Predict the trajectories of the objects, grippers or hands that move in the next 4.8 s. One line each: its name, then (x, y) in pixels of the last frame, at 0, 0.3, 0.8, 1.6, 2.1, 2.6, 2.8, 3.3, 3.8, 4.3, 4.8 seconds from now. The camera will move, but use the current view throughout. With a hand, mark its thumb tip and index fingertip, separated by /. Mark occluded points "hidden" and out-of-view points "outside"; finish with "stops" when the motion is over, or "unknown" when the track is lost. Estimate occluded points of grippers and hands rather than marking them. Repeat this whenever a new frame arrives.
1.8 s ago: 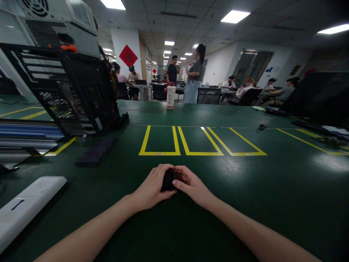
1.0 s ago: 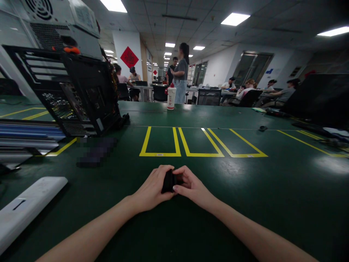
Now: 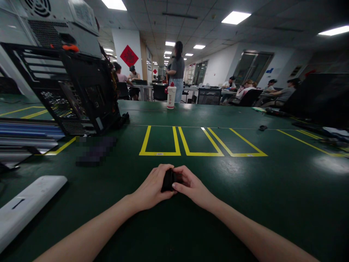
right hand: (175, 186)/(172, 175) (175, 184)/(173, 175) (176, 184)/(174, 175) (175, 183)/(172, 172) (176, 183)/(175, 174) (173, 184)/(171, 174) (175, 179)/(172, 174) (175, 183)/(172, 175) (174, 185)/(172, 174) (174, 181)/(171, 173) (175, 181)/(172, 176)

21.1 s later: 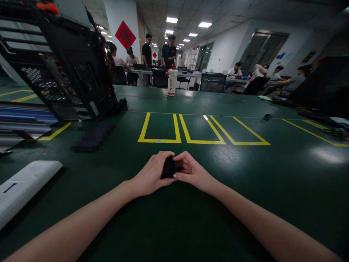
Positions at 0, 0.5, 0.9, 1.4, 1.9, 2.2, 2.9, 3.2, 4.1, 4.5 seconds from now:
right hand: (176, 177)/(175, 162) (176, 175)/(174, 160) (176, 169)/(174, 158) (177, 169)/(175, 162) (177, 172)/(175, 163) (177, 173)/(174, 160) (176, 177)/(175, 161) (177, 170)/(174, 158) stops

